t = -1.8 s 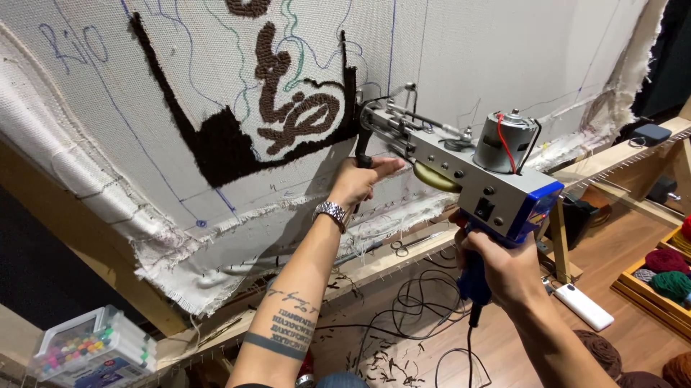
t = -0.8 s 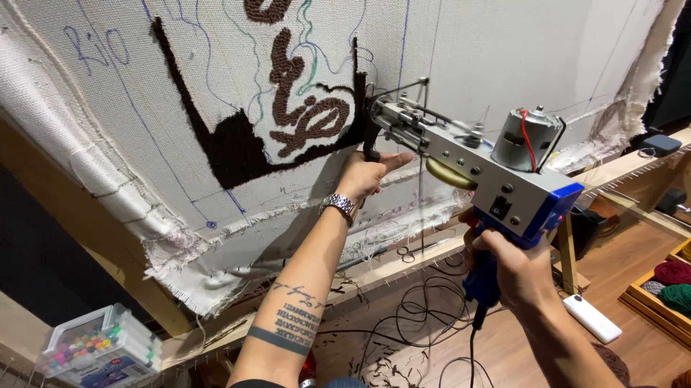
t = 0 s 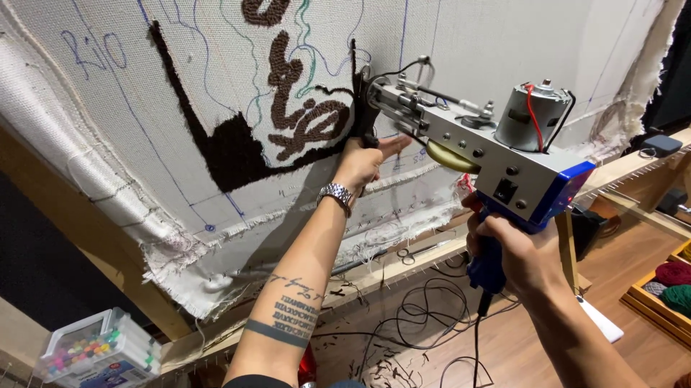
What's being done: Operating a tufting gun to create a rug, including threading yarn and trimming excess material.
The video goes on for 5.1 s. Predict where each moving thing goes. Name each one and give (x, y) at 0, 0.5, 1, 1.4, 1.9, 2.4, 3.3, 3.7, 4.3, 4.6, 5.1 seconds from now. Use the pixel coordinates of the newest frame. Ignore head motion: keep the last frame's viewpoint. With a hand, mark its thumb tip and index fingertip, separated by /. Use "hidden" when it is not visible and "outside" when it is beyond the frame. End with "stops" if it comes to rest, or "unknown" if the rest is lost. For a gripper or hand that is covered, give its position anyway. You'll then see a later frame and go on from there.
silver and blue tufting gun: (497, 164) (517, 156) (599, 194) (602, 214) (570, 225) (556, 218) (490, 214) (487, 213) (490, 202) (489, 200) (490, 190)
left hand: (410, 139)/(401, 147) (403, 149)/(416, 139) (453, 185)/(468, 182) (486, 203)/(487, 201) (470, 215)/(475, 214) (461, 220)/(455, 225) (424, 194)/(424, 194) (419, 187)/(420, 187) (413, 181)/(403, 181) (414, 176)/(406, 177) (414, 166)/(406, 169)
right hand: (482, 222)/(474, 210) (501, 220)/(498, 204) (590, 266)/(553, 232) (604, 285)/(574, 253) (577, 292)/(563, 266) (566, 286)/(550, 264) (493, 271)/(497, 261) (487, 267)/(490, 259) (481, 265)/(483, 271) (485, 267)/(489, 273) (479, 259)/(481, 269)

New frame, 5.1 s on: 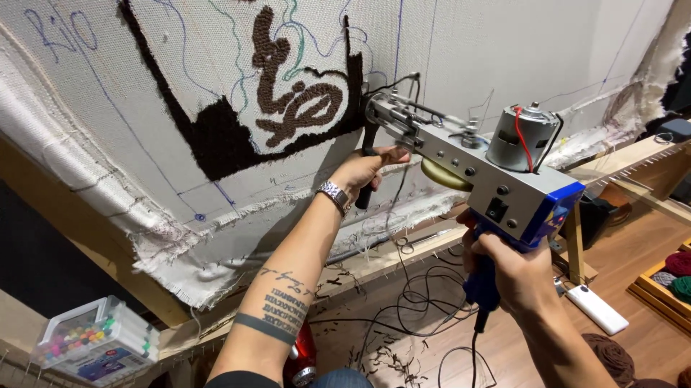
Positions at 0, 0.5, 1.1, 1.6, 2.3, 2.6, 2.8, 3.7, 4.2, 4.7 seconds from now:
silver and blue tufting gun: (486, 178) (487, 166) (538, 188) (617, 207) (553, 219) (540, 216) (508, 209) (485, 196) (487, 186) (487, 177)
left hand: (407, 152)/(401, 156) (406, 145)/(397, 149) (415, 173)/(437, 162) (462, 177)/(471, 174) (443, 206)/(453, 205) (433, 202)/(444, 199) (422, 183)/(424, 184) (399, 159)/(409, 168) (400, 154)/(406, 160) (394, 145)/(405, 150)
right hand: (469, 252)/(469, 263) (469, 243)/(465, 250) (532, 264)/(509, 227) (598, 295)/(560, 250) (553, 289)/(541, 273) (541, 285)/(523, 262) (506, 271)/(503, 260) (480, 246)/(476, 261) (481, 241)/(480, 253) (474, 237)/(470, 233)

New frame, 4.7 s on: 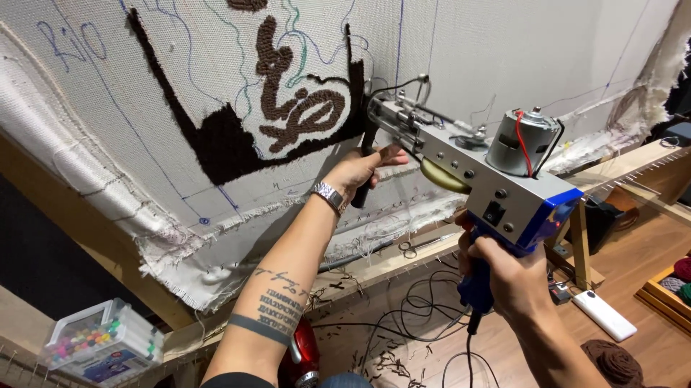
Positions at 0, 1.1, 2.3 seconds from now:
silver and blue tufting gun: (485, 181) (489, 170) (489, 151)
left hand: (393, 149)/(404, 154) (401, 135)/(401, 147) (388, 112)/(405, 123)
right hand: (472, 242)/(468, 238) (476, 235)/(482, 232) (480, 210)/(465, 195)

